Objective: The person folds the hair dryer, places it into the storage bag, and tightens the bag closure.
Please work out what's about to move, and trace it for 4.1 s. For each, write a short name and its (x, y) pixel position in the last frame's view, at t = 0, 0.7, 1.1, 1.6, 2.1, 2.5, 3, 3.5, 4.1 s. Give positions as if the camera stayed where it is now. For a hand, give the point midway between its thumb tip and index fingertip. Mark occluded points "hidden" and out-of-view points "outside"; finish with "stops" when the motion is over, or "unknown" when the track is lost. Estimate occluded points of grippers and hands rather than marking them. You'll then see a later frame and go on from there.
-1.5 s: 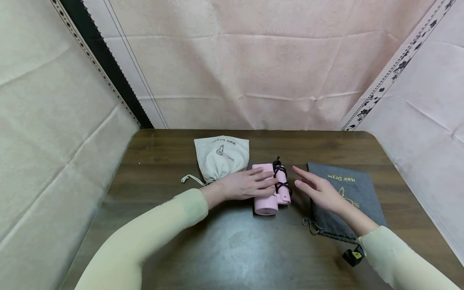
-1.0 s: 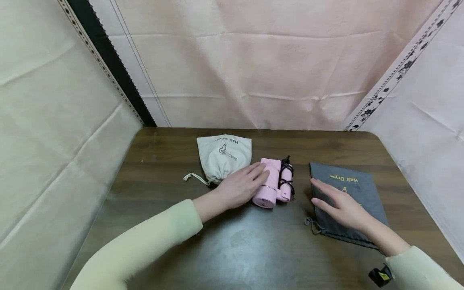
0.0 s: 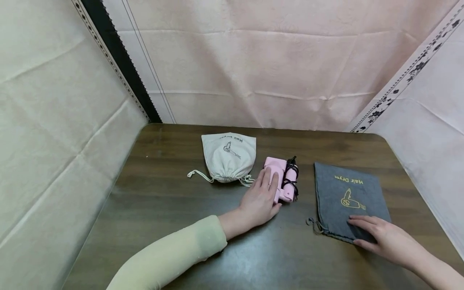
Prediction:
pink folded hair dryer with black cord: (280, 180) (279, 181) (278, 181) (280, 184) (284, 190) (294, 201) (303, 206) (301, 202) (302, 198)
dark gray drawstring bag: (352, 203) (348, 200) (345, 200) (335, 195) (326, 185) (322, 181) (316, 177) stops
left hand: (277, 189) (272, 188) (270, 186) (271, 189) (270, 197) (280, 209) (288, 213) (288, 207) (291, 201)
right hand: (349, 233) (350, 233) (344, 221) (334, 199) (327, 181) (321, 175) (318, 179) (316, 182) (314, 185)

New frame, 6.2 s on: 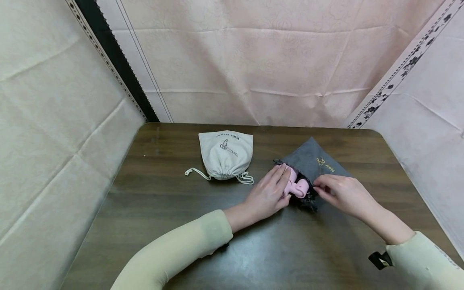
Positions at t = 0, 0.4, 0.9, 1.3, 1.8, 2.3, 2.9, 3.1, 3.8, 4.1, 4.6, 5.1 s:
pink folded hair dryer with black cord: (297, 184) (298, 186) (295, 191) (288, 187) (284, 184) (291, 184) (293, 181) (293, 181) (289, 184) (289, 185) (298, 190) (301, 193)
dark gray drawstring bag: (315, 169) (314, 171) (314, 172) (316, 176) (316, 176) (315, 177) (322, 179) (323, 179) (322, 179) (323, 178) (321, 174) (320, 176)
left hand: (288, 182) (289, 185) (287, 190) (278, 183) (272, 181) (282, 179) (291, 175) (291, 177) (285, 174) (286, 178) (287, 186) (285, 185)
right hand: (314, 189) (312, 189) (307, 193) (303, 194) (300, 191) (302, 184) (300, 188) (300, 188) (302, 190) (303, 191) (311, 189) (323, 195)

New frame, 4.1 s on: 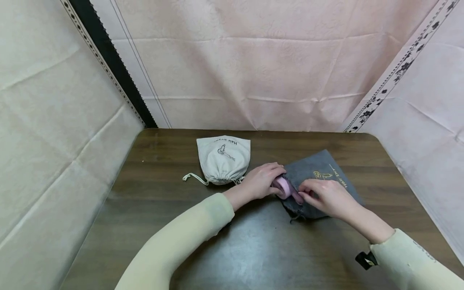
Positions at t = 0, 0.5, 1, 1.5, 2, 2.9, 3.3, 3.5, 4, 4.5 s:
pink folded hair dryer with black cord: (286, 188) (295, 194) (299, 197) (299, 197) (299, 197) (312, 185) (316, 190) hidden hidden hidden
dark gray drawstring bag: (319, 181) (318, 178) (316, 179) (316, 179) (316, 178) (315, 173) (316, 173) (316, 174) (316, 172) (315, 163)
left hand: (283, 182) (284, 189) (282, 189) (276, 189) (279, 189) (275, 175) (265, 179) (255, 180) (256, 184) (266, 180)
right hand: (299, 194) (308, 192) (320, 198) (334, 222) (324, 225) (365, 200) (380, 198) (387, 198) (386, 180) (382, 172)

